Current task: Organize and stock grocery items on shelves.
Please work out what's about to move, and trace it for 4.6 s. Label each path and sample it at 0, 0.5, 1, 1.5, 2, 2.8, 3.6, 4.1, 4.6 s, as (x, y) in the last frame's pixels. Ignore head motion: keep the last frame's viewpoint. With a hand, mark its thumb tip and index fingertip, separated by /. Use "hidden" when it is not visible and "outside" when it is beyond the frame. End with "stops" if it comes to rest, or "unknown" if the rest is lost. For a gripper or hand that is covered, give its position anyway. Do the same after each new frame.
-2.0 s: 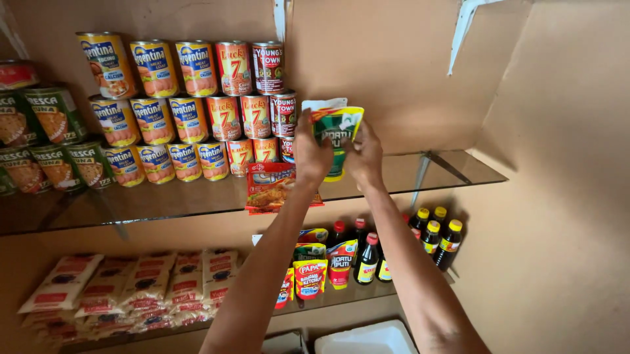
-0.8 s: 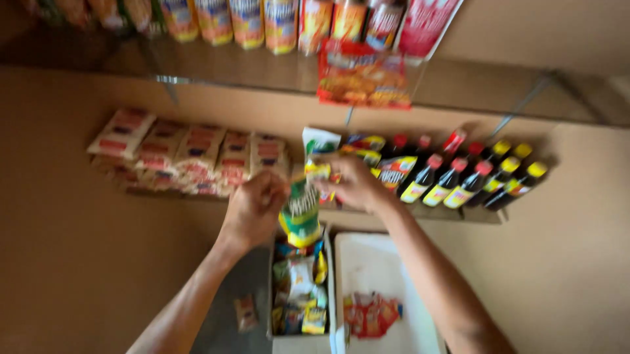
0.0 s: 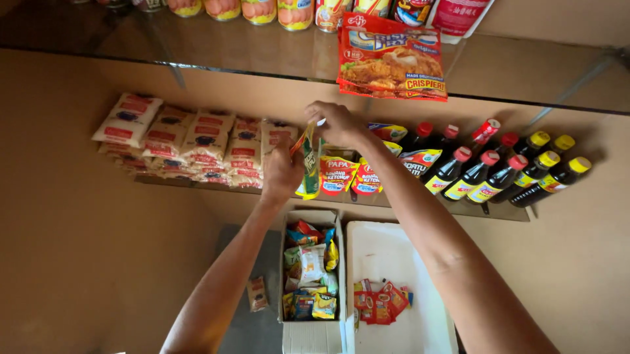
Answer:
green Datu Puti vinegar pouch: (310, 164) (309, 155) (320, 166) (320, 150) (319, 157) (324, 149) stops
left hand: (298, 150)/(295, 145) (296, 147)/(292, 142) (324, 182)/(304, 176) (305, 176)/(332, 160) (294, 176)/(316, 172) (298, 167)/(325, 169) (324, 169)/(317, 172) (334, 174)/(343, 145) (335, 165)/(343, 146)
right hand: (313, 133)/(306, 118) (339, 149)/(319, 108) (335, 143)/(328, 138) (322, 125)/(318, 128) (326, 135)/(324, 140) (339, 155)/(341, 136) (344, 169)/(338, 139) (361, 173)/(360, 162) (355, 171)/(355, 166)

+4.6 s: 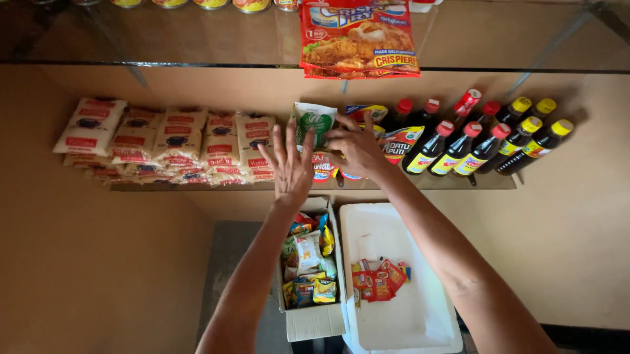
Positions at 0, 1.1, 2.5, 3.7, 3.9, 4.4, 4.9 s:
red Papa banana ketchup pouch: (322, 167) (321, 161) (322, 149) (320, 140) stops
red Papa banana ketchup pouch: (349, 174) (349, 174) (358, 172) (326, 169) (325, 168) (322, 171) (322, 165)
yellow and blue banana ketchup pouch: hidden hidden hidden (356, 177) (356, 180) (372, 198) (352, 174)
left hand: (307, 154)/(311, 134) (309, 166)/(319, 157) (314, 162)/(316, 158) (316, 168)/(317, 164) (318, 167)/(317, 163) (312, 166)/(307, 162) (326, 172)/(298, 161)
right hand: (328, 158)/(329, 152) (330, 147)/(329, 145) (361, 178)/(367, 169) (365, 177)/(363, 170) (363, 186)/(367, 165) (385, 206)/(385, 205) (357, 170)/(359, 170)

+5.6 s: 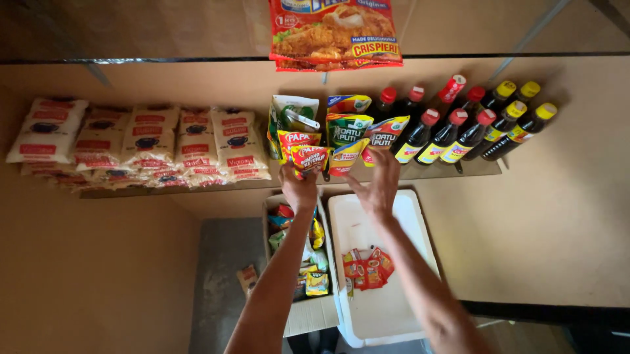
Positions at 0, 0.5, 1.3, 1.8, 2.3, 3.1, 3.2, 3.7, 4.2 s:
red Papa banana ketchup pouch: (308, 160) (310, 159) (308, 163) (305, 162) (315, 161) (349, 155) stops
yellow and blue banana ketchup pouch: (345, 158) (345, 158) (361, 148) stops
left hand: (315, 169)/(293, 163) (313, 170)/(298, 167) (306, 175)/(291, 169) (306, 182)/(280, 157) (377, 156)/(373, 123) outside outside outside outside
right hand: (342, 175)/(371, 147) (332, 169)/(353, 159) (309, 189)/(320, 166) (305, 188)/(315, 165) (486, 76)/(513, 49) outside outside outside outside

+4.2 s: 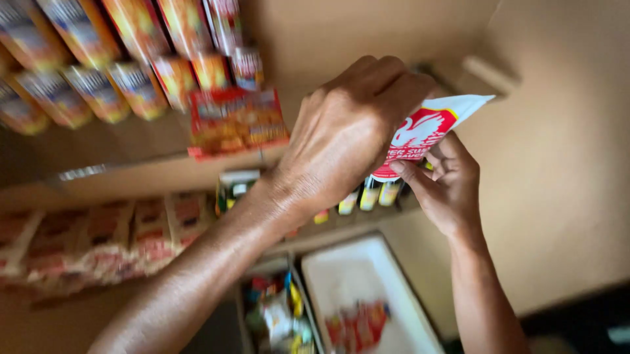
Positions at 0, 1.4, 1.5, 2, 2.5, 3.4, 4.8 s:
yellow and blue banana ketchup pouch: (278, 226) (278, 226) (278, 226) (280, 227) (284, 229) (275, 208) (336, 224)
red and white Silver Swan soy sauce pouch: (418, 136) (320, 232) (320, 232) (313, 236) (312, 233) (308, 235) (288, 238)
left hand: (400, 123)/(422, 86) (309, 271)/(310, 254) (306, 273)/(299, 253) (294, 263)/(281, 244) (280, 216)/(279, 213) (273, 211)/(273, 203) (327, 227)/(334, 218)
right hand: (396, 158)/(411, 123) (315, 239)/(322, 222) (316, 242)/(321, 225) (309, 248)/(314, 231) (311, 245)/(318, 229) (304, 244)/(313, 225) (321, 248)/(331, 226)

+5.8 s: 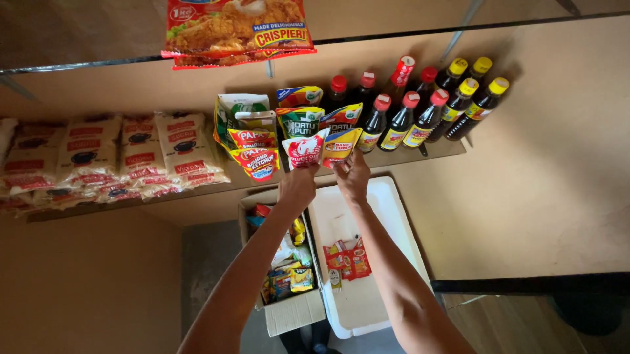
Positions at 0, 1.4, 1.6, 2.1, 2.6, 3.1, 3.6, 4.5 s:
yellow and blue banana ketchup pouch: (341, 145) (327, 158) stops
red and white Silver Swan soy sauce pouch: (305, 151) (292, 165) stops
red Crispy Fry breading packet: hidden hidden hidden (371, 276) (365, 277) (358, 279) (385, 271) (396, 229)
left hand: (311, 180)/(319, 167) (383, 242)/(394, 222) (380, 266)/(389, 251) (364, 300)/(364, 288) (359, 287)/(356, 278) (370, 283)/(361, 279) (377, 268)/(379, 269) (376, 205)/(383, 208)
right hand: (330, 160)/(345, 142) (402, 243)/(425, 225) (408, 271)/(429, 255) (377, 297)/(386, 282) (369, 287)/(374, 277) (360, 290)/(355, 289) (402, 261)/(401, 257) (432, 218)/(428, 220)

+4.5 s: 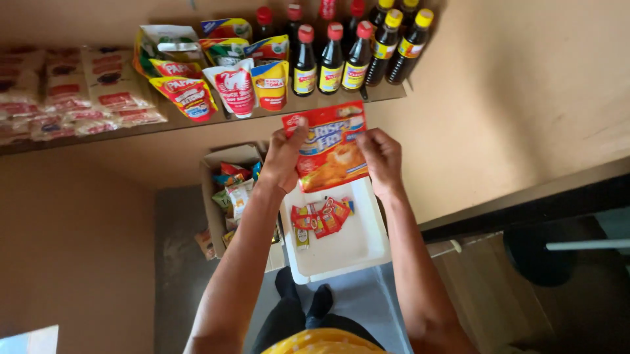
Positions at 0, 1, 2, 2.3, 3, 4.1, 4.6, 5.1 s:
red Crispy Fry breading packet: (329, 148) (307, 121) (346, 111) (337, 114) (340, 144) (329, 130) (326, 148) (322, 138)
left hand: (302, 118)/(312, 124) (290, 130)/(298, 120) (287, 123)/(282, 117) (311, 138)/(306, 129) (326, 156)/(322, 134) (286, 117)/(291, 126) (311, 120)/(314, 126) (289, 106)/(305, 118)
right hand: (361, 134)/(360, 139) (341, 140)/(341, 131) (366, 132)/(359, 117) (364, 122)/(357, 132) (374, 113)/(363, 114) (359, 115)/(351, 112) (351, 130)/(347, 122) (358, 122)/(349, 124)

